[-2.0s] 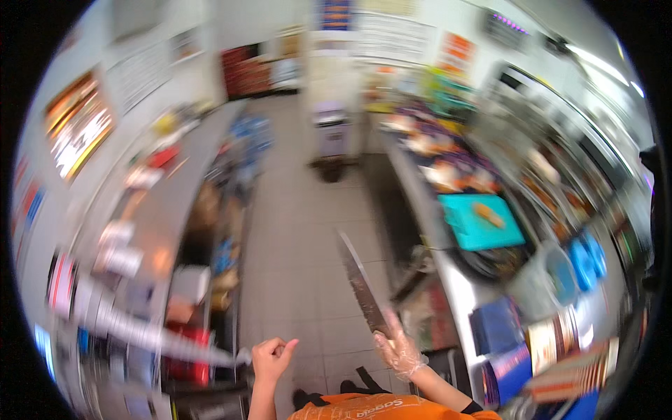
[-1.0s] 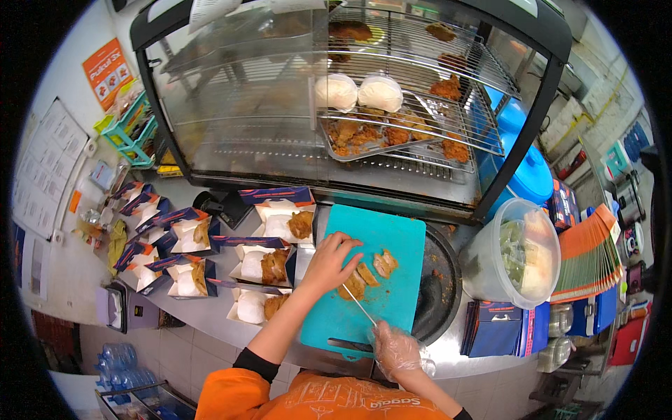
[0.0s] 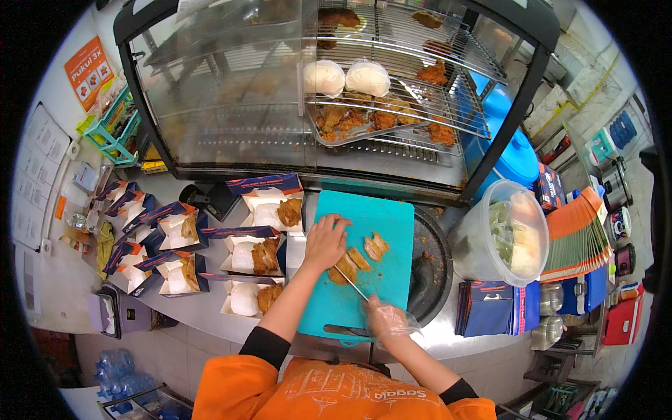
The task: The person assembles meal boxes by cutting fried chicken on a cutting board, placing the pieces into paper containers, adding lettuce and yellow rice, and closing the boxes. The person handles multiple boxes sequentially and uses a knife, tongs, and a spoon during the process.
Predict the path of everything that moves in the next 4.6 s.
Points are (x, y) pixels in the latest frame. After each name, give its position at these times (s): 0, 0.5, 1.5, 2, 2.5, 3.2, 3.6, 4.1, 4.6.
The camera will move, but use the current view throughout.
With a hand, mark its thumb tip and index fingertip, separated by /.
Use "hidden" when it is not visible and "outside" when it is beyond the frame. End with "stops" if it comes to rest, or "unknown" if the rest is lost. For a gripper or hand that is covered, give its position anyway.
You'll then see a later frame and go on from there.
large kitchen knife: (352, 285) (360, 280) (403, 269) stops
fried chicken fillet: (355, 261) (355, 261) (346, 255) (382, 239) (127, 221) (164, 226) (157, 226) (146, 228) (146, 228)
navy paper meal box: (147, 237) (147, 237) (147, 237) (147, 237) (147, 237) (160, 230) (135, 226) (137, 221) (137, 221)
left hand: (343, 235)/(348, 225) (340, 222)/(342, 208) (210, 353)/(207, 350) (108, 278)/(109, 276) (129, 250)/(135, 237) (166, 245)/(164, 228) (137, 253)/(141, 242) unknown
right hand: (373, 310)/(373, 307) (374, 307)/(382, 308) (340, 263)/(350, 236) (375, 227)/(382, 224) (123, 231)/(129, 222) (162, 234)/(165, 213) (153, 235)/(157, 223) (176, 201)/(182, 168) (423, 36)/(431, 32)

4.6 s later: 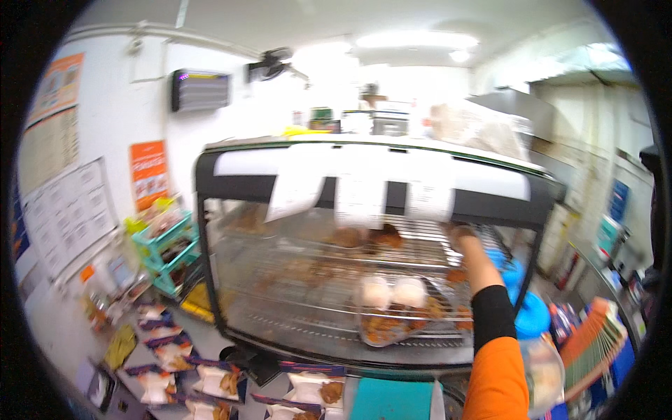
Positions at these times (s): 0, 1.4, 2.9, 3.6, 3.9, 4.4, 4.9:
large kitchen knife: (437, 405) outside outside outside outside outside outside
fried chicken fillet: (454, 228) outside stops
right hand: (448, 234)/(453, 227) outside outside outside outside outside outside

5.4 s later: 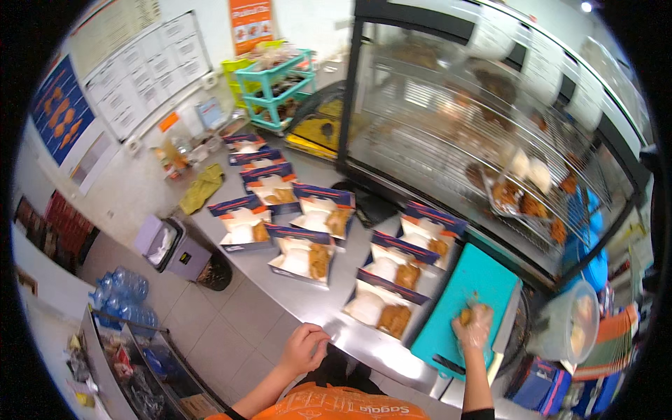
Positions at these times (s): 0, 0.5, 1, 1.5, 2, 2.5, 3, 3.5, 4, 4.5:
fried chicken fillet: (467, 316) (470, 259) (274, 165) (284, 177) (280, 164) (280, 164) (280, 164) hidden hidden hidden
fried chicken piece: hidden hidden hidden hidden hidden (547, 124) (566, 152) (504, 285) (480, 311) (469, 311)
navy paper meal box: (258, 162) (258, 162) (277, 174) (277, 175) (268, 156) stops
left hand: (322, 340)/(324, 336) (222, 188)/(225, 187) (278, 197)/(287, 177) (274, 197)/(277, 176) (231, 167)/(234, 158) (270, 200)/(272, 190) (298, 228)/(299, 218) (370, 269)/(372, 257) (422, 336)/(431, 326) (431, 341)/(441, 332)
right hand: (459, 322)/(472, 304) (472, 247)/(485, 235) (268, 167)/(266, 165) (280, 178)/(284, 167) (429, 165)/(432, 158) (529, 130)/(540, 120) (562, 168)/(566, 151) (502, 303)/(514, 290) (486, 327)/(486, 317) (463, 319)/(466, 313)

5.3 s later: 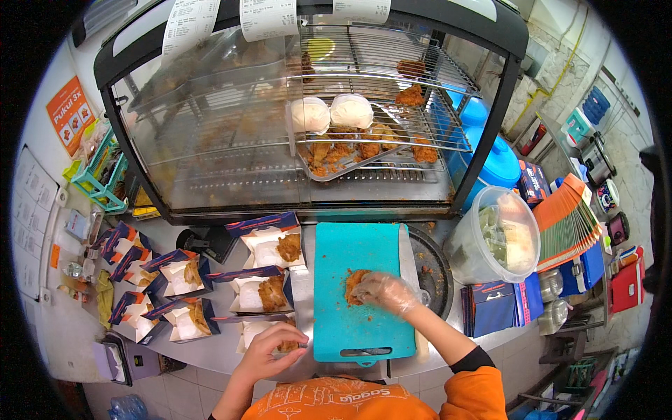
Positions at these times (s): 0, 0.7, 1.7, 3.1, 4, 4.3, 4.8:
right hand: (366, 295)/(359, 288) (407, 260)/(408, 258) (370, 287)/(368, 279) (377, 279)/(376, 275) (376, 282)/(378, 278) (378, 281)/(375, 278) (390, 280)/(386, 276)

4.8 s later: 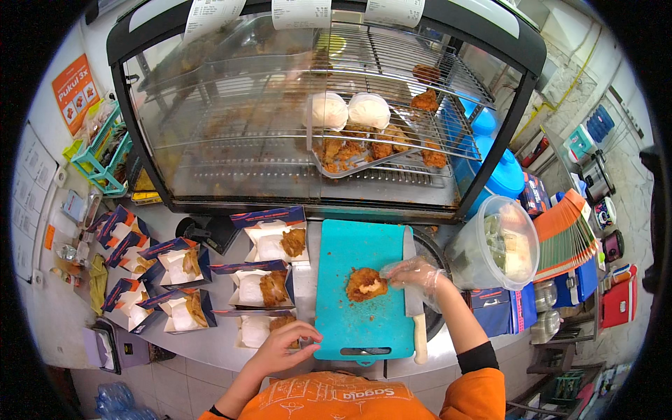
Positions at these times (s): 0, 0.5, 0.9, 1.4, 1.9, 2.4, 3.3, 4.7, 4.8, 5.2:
fried chicken piece: (366, 285) (364, 285) (365, 285) (366, 284) (365, 284) (365, 284) hidden (379, 279) (376, 290) (374, 293)
left hand: (317, 348)/(319, 339) (314, 350)/(317, 340) (314, 351)/(317, 343) (314, 353)/(316, 344) (316, 352)/(318, 344) (307, 372)/(308, 365) outside (300, 379)/(301, 370) (308, 368)/(309, 360) (361, 316)/(360, 308)
right hand: (393, 280)/(389, 277) (353, 289)/(358, 284) (354, 289)/(355, 286) (381, 271)/(379, 268) (401, 277)/(398, 274) (391, 247)/(387, 265) (89, 329)/(96, 341) (364, 291)/(374, 274) (361, 301)/(371, 283) (407, 320)/(422, 307)

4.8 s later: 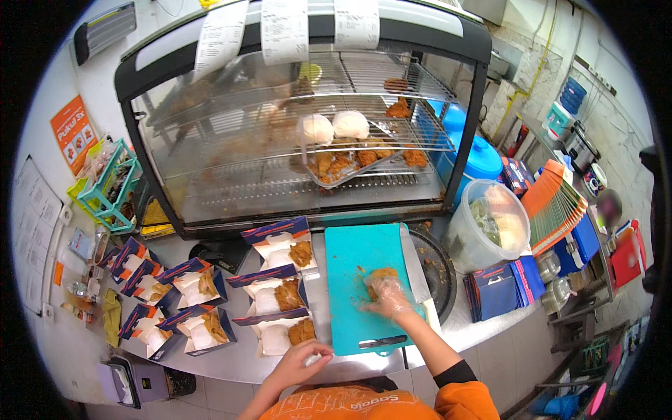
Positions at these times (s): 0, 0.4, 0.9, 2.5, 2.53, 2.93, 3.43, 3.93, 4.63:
large kitchen knife: (417, 279) (419, 276) (400, 273) (383, 292) (383, 293) (384, 296) (387, 303) (381, 296) (415, 270)
left hand: (329, 361)/(329, 354) (372, 305)/(370, 298) (388, 251)/(384, 239) (364, 267)/(361, 253) (363, 269)/(359, 255) (368, 272)/(365, 257) (363, 275)/(362, 260) (353, 267)/(351, 251) (311, 334)/(311, 329)
right hand: (371, 297)/(377, 279) (417, 310)/(430, 297) (411, 295)/(420, 298) (400, 307)/(413, 304) (398, 307)/(410, 304) (402, 309)/(413, 306) (407, 310)/(418, 307) (397, 307)/(408, 304) (396, 279)/(388, 274)

